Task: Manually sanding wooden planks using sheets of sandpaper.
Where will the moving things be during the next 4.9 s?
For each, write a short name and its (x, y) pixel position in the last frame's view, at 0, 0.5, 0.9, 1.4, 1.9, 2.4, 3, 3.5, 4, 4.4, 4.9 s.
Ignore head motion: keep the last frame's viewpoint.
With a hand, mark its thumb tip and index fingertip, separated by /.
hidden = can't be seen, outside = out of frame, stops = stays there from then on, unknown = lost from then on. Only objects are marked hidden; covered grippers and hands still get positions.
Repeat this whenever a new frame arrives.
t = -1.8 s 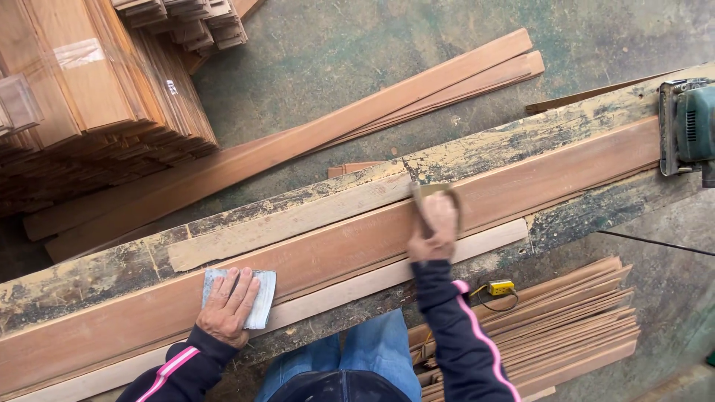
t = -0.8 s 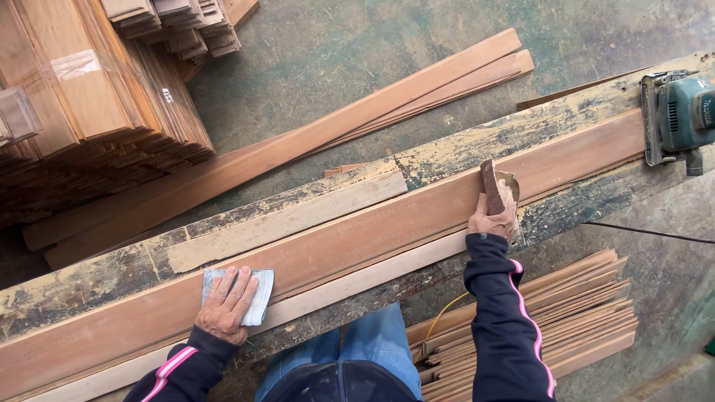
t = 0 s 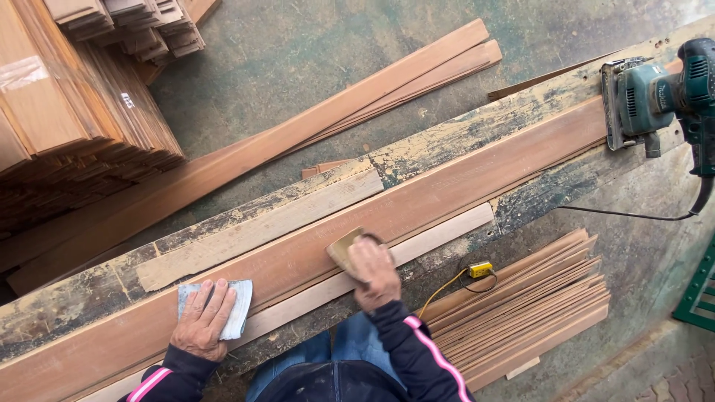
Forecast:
pale blue-white sandpaper sheet: (216, 309) (208, 301) (299, 259) (385, 221) (383, 229) (382, 223) (373, 226) (374, 218) (370, 222) (350, 225) (352, 224)
folded reddish-brown sandpaper with tan backing: (355, 252) (304, 267) (545, 167) (523, 164) (507, 184) (457, 193) (530, 149) (501, 178) (509, 173) (498, 189) (480, 196)
left hand: (219, 324)/(232, 288) (224, 309)/(226, 287) (304, 282)/(315, 246) (374, 235)/(397, 206) (371, 247)/(393, 213) (374, 238)/(395, 207) (366, 238)/(385, 217) (373, 230)/(387, 211) (369, 234)/(382, 213) (354, 232)/(364, 222) (353, 232)/(362, 220)
right hand: (359, 266)/(353, 246) (332, 271)/(317, 250) (527, 171)/(541, 160) (531, 176)/(513, 159) (522, 193)/(493, 179) (463, 198)/(448, 184) (517, 154)/(527, 140) (494, 185)/(502, 171) (498, 180)/(505, 164) (493, 191)/(500, 176) (478, 199)/(486, 183)

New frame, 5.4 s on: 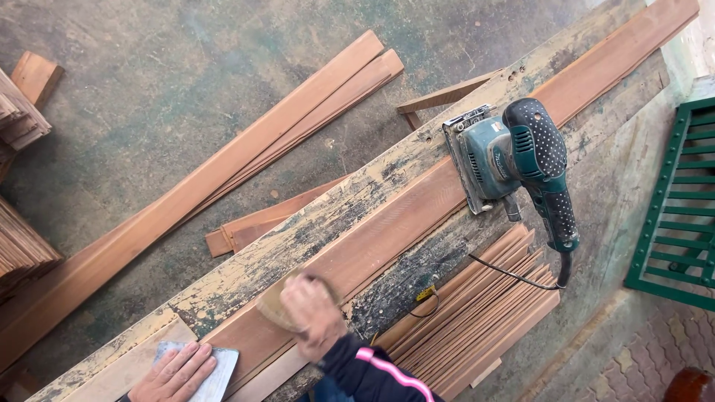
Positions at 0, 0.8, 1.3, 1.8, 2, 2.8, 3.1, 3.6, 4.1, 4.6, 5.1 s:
pale blue-white sandpaper sheet: (198, 372) outside outside outside outside outside outside outside (171, 379) (223, 334) (220, 333)
folded reddish-brown sandpaper with tan backing: (295, 301) (318, 297) (153, 396) outside (314, 306) outside (288, 328) (335, 291) (345, 269) (368, 241) (401, 203)
left hand: (200, 390)/(211, 359) outside outside outside outside stops
right hand: (300, 313)/(287, 293) (312, 309)/(308, 290) outside/(141, 394) outside (279, 318)/(302, 302) outside (265, 341)/(276, 328) (300, 307)/(322, 292) (332, 278)/(342, 263) (367, 252)/(363, 235) (389, 217)/(394, 196)

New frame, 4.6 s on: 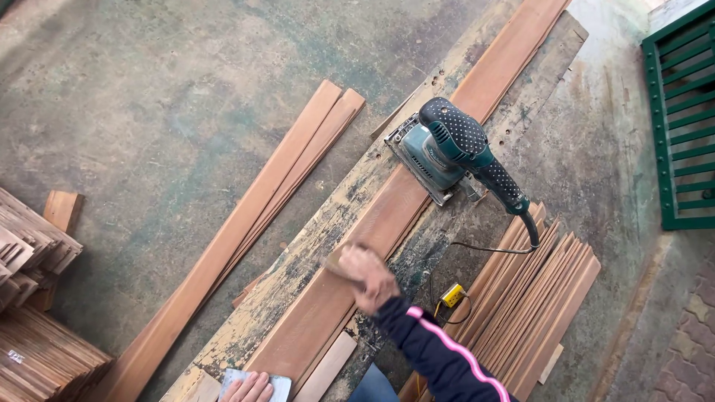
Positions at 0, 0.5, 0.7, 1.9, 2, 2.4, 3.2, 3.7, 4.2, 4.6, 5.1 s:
pale blue-white sandpaper sheet: (256, 389) (253, 389) (256, 394) outside outside outside outside outside outside outside outside
folded reddish-brown sandpaper with tan backing: (351, 264) (371, 220) (387, 196) (287, 348) (317, 285) (286, 326) outside outside outside outside outside
left hand: (262, 392)/(271, 379) (256, 399)/(265, 381) outside/(266, 378) outside/(255, 388) outside/(257, 387) outside/(254, 389) outside outside outside outside outside
right hand: (354, 273)/(344, 259) (365, 236)/(361, 217) (375, 204)/(385, 185) (316, 332)/(293, 312) (334, 294)/(314, 281) (306, 326)/(288, 306) outside outside outside outside outside

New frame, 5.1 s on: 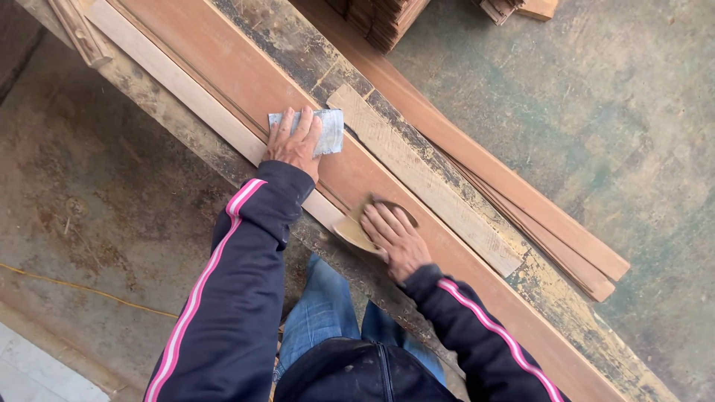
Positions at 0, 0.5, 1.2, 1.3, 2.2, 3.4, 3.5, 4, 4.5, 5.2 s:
pale blue-white sandpaper sheet: (308, 133) (308, 132) (317, 132) (321, 128) (331, 127) (324, 134) (324, 135) (405, 196) (473, 312) (495, 352)
folded reddish-brown sandpaper with tan backing: (372, 226) (377, 191) (441, 234) (508, 293) (463, 249) (428, 214) (482, 239) (550, 314) (545, 353) (560, 361)
left hand: (317, 156)/(316, 117) (317, 157)/(315, 117) (326, 155)/(327, 114) (328, 157)/(331, 114) (335, 154)/(337, 117) (326, 155)/(331, 122) (326, 157)/(331, 126) (407, 216)/(411, 188) (474, 303)/(477, 287) (495, 348)/(498, 335)
right hand: (385, 255)/(365, 219) (385, 218)/(378, 186) (439, 256)/(440, 224) (493, 304)/(505, 279) (460, 261)/(478, 246) (442, 242)/(459, 212) (474, 256)/(490, 236) (551, 327)/(571, 315) (578, 352)/(555, 336) (567, 373)/(560, 351)

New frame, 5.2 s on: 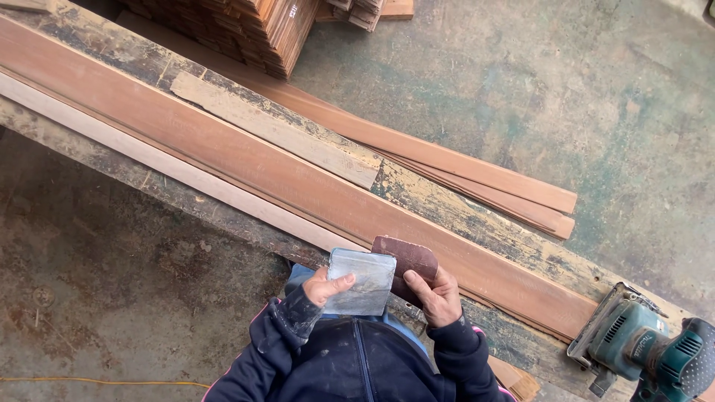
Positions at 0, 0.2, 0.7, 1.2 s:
pale blue-white sandpaper sheet: (360, 283) (374, 275) (307, 211) (46, 165)
folded reddish-brown sandpaper with tan backing: (407, 267) (417, 266) (382, 213) (139, 175)
left hand: (352, 276)/(366, 268) (366, 271)/(380, 264) (302, 208)/(308, 196) (22, 176)/(44, 159)
right hand: (412, 275)/(407, 259) (420, 275)/(414, 259) (373, 238)/(378, 221) (140, 207)/(125, 195)

